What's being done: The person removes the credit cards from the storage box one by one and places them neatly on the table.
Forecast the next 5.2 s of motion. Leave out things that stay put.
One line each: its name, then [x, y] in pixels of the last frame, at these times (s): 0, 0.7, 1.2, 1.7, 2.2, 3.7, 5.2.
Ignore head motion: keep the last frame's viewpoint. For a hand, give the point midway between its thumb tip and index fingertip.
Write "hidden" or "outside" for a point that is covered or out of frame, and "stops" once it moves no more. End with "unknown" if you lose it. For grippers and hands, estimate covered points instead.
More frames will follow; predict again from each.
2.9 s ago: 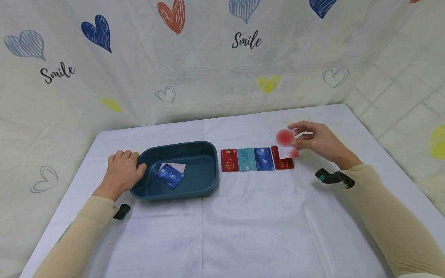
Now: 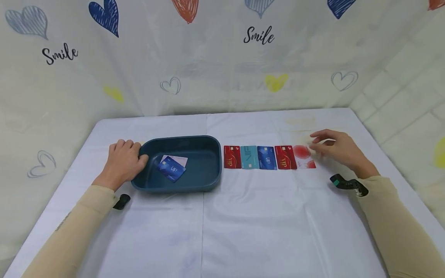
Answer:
right hand: [316, 142] [300, 127] [277, 123] [251, 123] [230, 121] [183, 135] [167, 162]

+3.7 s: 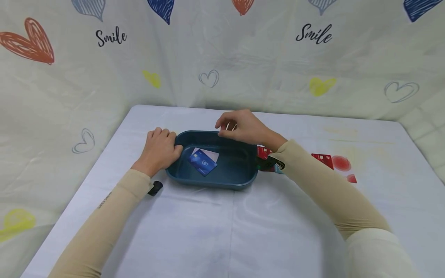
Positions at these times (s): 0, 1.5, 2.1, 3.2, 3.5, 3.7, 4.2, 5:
right hand: [224, 132] [203, 156] [203, 159] [205, 161] [204, 160] stops

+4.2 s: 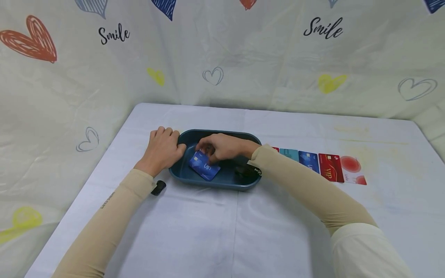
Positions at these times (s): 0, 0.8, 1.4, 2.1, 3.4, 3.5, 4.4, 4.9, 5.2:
blue VIP card: [204, 165] [205, 166] [206, 165] [206, 160] [221, 149] [224, 148] [251, 140] [266, 139] [275, 138]
right hand: [208, 157] [208, 156] [207, 154] [207, 148] [225, 136] [228, 135] [258, 126] [273, 124] [284, 125]

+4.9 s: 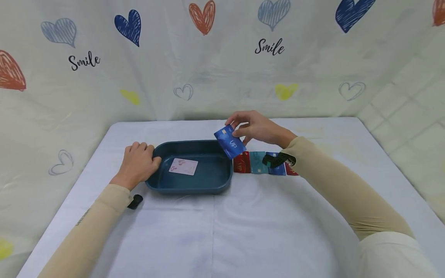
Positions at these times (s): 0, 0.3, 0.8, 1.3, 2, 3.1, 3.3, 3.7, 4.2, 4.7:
blue VIP card: [230, 142] [238, 141] [246, 146] [248, 154] [249, 166] [244, 179] [244, 181] [244, 184] stops
right hand: [235, 129] [244, 129] [253, 135] [257, 144] [258, 156] [254, 169] [254, 170] [254, 174] stops

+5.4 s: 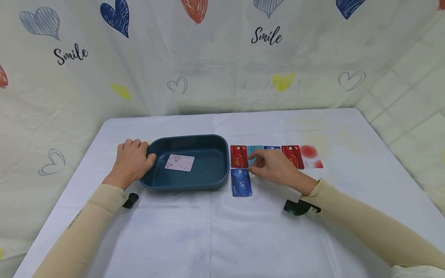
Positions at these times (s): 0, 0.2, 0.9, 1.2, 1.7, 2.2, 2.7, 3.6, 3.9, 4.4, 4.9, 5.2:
right hand: [255, 166] [256, 164] [246, 150] [239, 146] [224, 139] [204, 137] [189, 138] [173, 146] [173, 149] [173, 154] [176, 159] [178, 162]

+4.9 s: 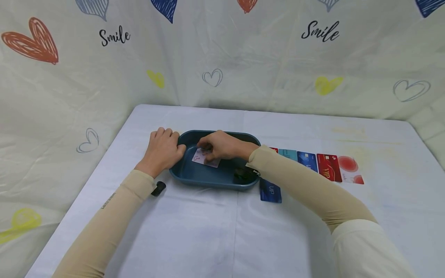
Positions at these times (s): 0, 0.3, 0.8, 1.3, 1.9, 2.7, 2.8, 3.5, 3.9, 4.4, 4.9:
pale pink floral card: [206, 158] [207, 160] [208, 163] [209, 165] [212, 168] [218, 167] [217, 167] [227, 152] [240, 145] [258, 147] [276, 153]
right hand: [206, 154] [208, 158] [208, 161] [209, 162] [210, 166] [216, 159] [217, 159] [232, 145] [251, 138] [274, 139] [295, 146]

